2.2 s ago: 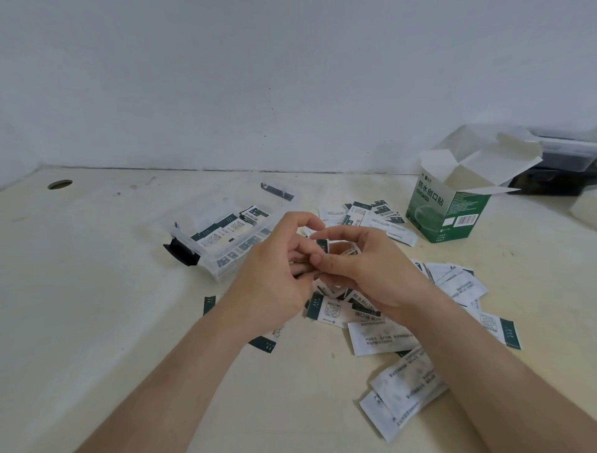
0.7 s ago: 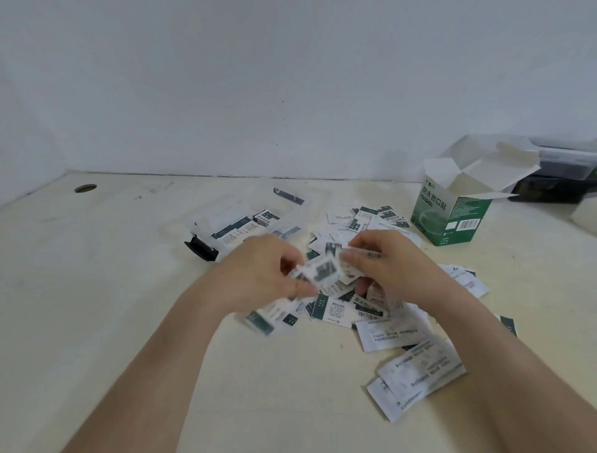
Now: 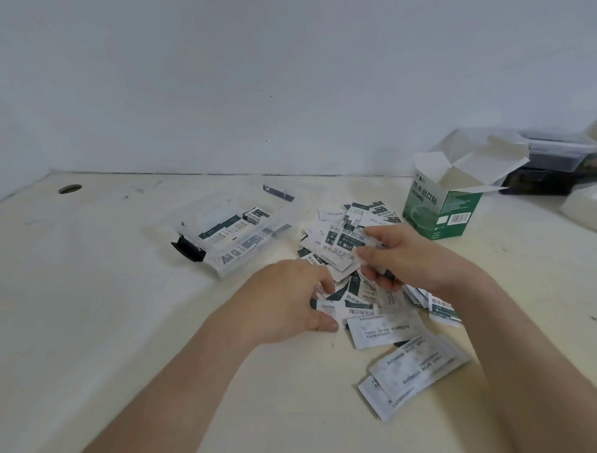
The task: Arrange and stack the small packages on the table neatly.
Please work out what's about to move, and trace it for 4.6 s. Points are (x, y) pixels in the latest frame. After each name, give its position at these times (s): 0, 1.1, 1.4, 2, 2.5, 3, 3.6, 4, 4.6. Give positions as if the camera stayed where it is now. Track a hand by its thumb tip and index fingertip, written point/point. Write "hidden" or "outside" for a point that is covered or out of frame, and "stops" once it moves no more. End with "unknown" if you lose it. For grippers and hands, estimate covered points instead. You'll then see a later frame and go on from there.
stack of green and white bandage packets: (347, 246) (339, 245) (340, 261) (342, 270) (395, 221) (389, 231) (362, 252) (356, 249) (341, 227)
left hand: (340, 325)/(333, 291) (292, 277)/(303, 250) (327, 258)/(342, 263) (337, 275)/(355, 208) (356, 265)/(328, 239) (338, 250)/(342, 255) (379, 262)/(371, 186) (370, 282)/(369, 214) (373, 258)/(356, 211)
right hand: (354, 251)/(348, 232) (344, 245)/(343, 261) (332, 240)/(322, 269) (311, 261)/(322, 283) (373, 209)/(373, 222) (370, 219)/(361, 228) (341, 226)/(342, 257) (342, 262)/(345, 255) (353, 242)/(329, 220)

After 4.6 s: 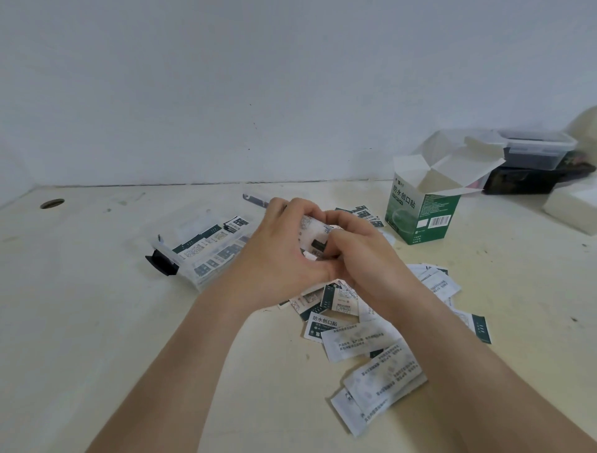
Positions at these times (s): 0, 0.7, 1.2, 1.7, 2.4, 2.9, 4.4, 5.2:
stack of green and white bandage packets: (314, 235) (239, 214) (201, 175) (216, 207) (223, 224) (228, 223) (242, 239) (234, 247)
left hand: (346, 266)/(328, 219) (236, 155)/(231, 201) (189, 125)/(202, 158) (207, 212)/(227, 210) (220, 226)/(235, 222) (221, 225)/(235, 220) (264, 230)/(279, 235) (262, 232)/(266, 236)
right hand: (326, 250)/(303, 228) (237, 242)/(251, 223) (192, 189)/(216, 182) (232, 218)/(235, 204) (237, 217)/(241, 215) (240, 222)/(243, 225) (274, 191)/(263, 192) (273, 190)/(264, 191)

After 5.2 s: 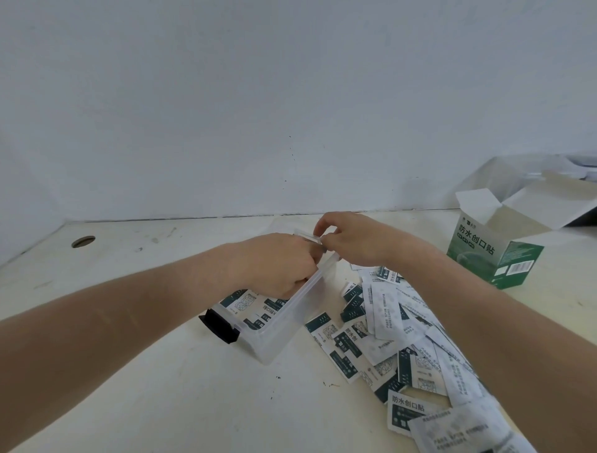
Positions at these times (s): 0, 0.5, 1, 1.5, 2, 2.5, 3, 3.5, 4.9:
stack of green and white bandage packets: (283, 299) (291, 285) (292, 270) stops
stack of green and white bandage packets: hidden hidden hidden (403, 299) (409, 274) (460, 278) (447, 295) (456, 293) (488, 304)
large white packet: (457, 428) (457, 428) (457, 428) (457, 428) (457, 428) (457, 428) (457, 428) (457, 428) (436, 423)
left hand: (312, 281)/(314, 282) (299, 277)/(300, 278) (350, 229)/(372, 238) (381, 305)/(381, 287) (386, 278)/(402, 278) (432, 312)/(417, 280) (376, 324)/(381, 285) (390, 256)/(379, 226) (488, 364)/(427, 303)
right hand: (325, 234)/(313, 233) (320, 240)/(314, 241) (402, 288)/(394, 256) (420, 302)/(417, 295) (435, 284)/(429, 289) (458, 266)/(436, 276) (444, 287)/(436, 305) (441, 263)/(420, 270) (486, 300)/(497, 322)

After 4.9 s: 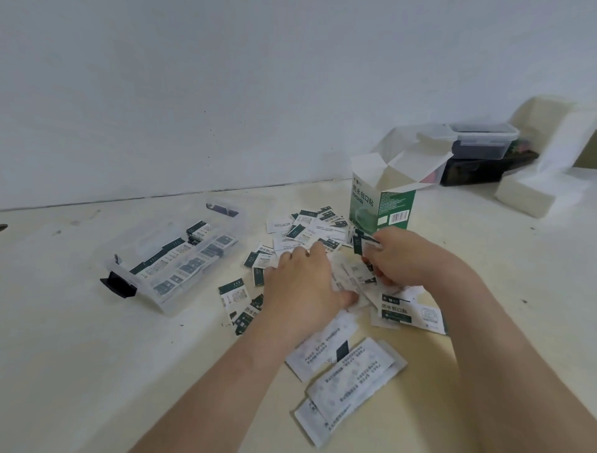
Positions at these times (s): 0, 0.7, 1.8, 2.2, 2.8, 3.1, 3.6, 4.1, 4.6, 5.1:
stack of green and white bandage packets: (368, 247) (324, 251) (321, 274) (310, 247) (301, 254) (286, 258) (304, 246) (272, 260) (286, 257) (296, 260)
left hand: (361, 293)/(321, 252) (299, 242)/(310, 237) (342, 307)/(346, 221) (331, 289)/(323, 213) (313, 260)/(313, 231) (295, 266)/(300, 244) (272, 327)/(272, 282) (252, 269)/(260, 242) (280, 224)/(266, 206) (301, 295)/(296, 206)
right hand: (366, 245)/(373, 261) (315, 211)/(300, 241) (296, 263)/(281, 255) (297, 257)/(284, 248) (303, 255)/(295, 254) (292, 266)/(307, 245) (295, 268)/(312, 255) (261, 285)/(255, 253) (264, 255)/(258, 276) (272, 265)/(272, 272)

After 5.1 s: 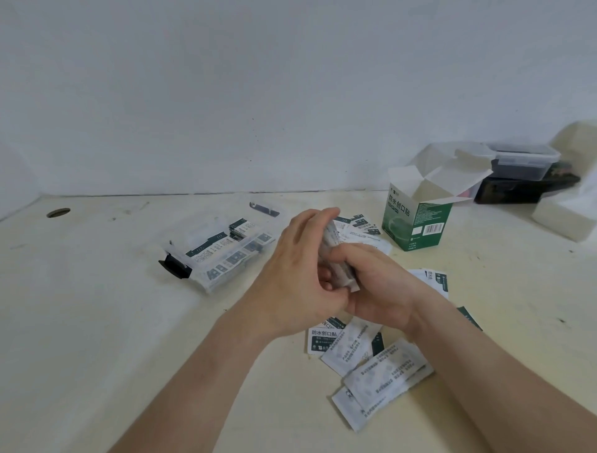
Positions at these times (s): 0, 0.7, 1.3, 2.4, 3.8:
stack of green and white bandage packets: (340, 257) (280, 229) (228, 199) (199, 235) hidden
left hand: (342, 291)/(342, 208) (261, 222)/(278, 211) (186, 194)/(203, 190) (180, 232)/(202, 219) (281, 267)/(281, 266)
right hand: (317, 260)/(318, 266) (302, 237)/(286, 226) (251, 201)/(225, 198) (198, 234)/(202, 223) (295, 263)/(299, 250)

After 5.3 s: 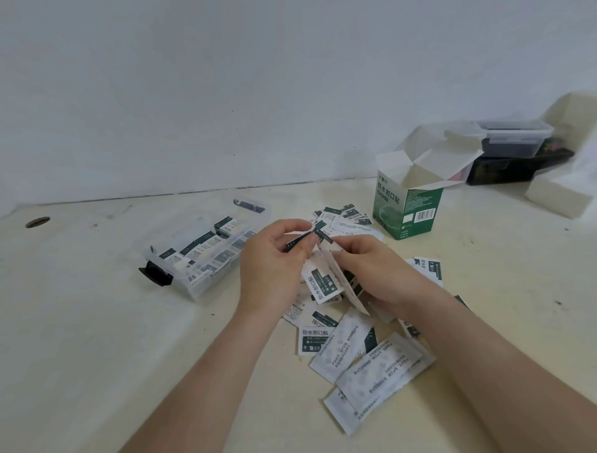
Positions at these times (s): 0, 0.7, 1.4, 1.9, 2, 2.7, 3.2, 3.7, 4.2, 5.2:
stack of green and white bandage packets: (331, 264) (348, 223) (331, 259) (359, 243) (381, 231) (366, 239) (354, 235) (348, 230) (348, 257) (343, 272)
large white packet: (378, 371) (378, 371) (378, 371) (378, 371) (377, 371) (328, 284) (324, 285) (324, 285) hidden hidden
large white packet: (362, 403) (362, 403) (362, 403) (362, 403) (362, 403) (330, 303) (330, 304) (330, 304) hidden hidden
left hand: (315, 236)/(314, 225) (341, 246)/(343, 236) (320, 233)/(322, 199) (380, 294)/(353, 205) (397, 347)/(380, 272) (330, 275)/(319, 285) (303, 218)/(310, 214) (298, 214)/(293, 242) (330, 280)/(350, 221) (366, 312)/(363, 211)
right hand: (319, 250)/(307, 262) (342, 238)/(334, 245) (318, 232)/(299, 255) (339, 243)/(335, 244) (363, 229)/(350, 228) (349, 239)/(338, 239) (329, 248)/(353, 250) (318, 252)/(334, 246) (332, 225)/(314, 233) (315, 258)/(305, 253)

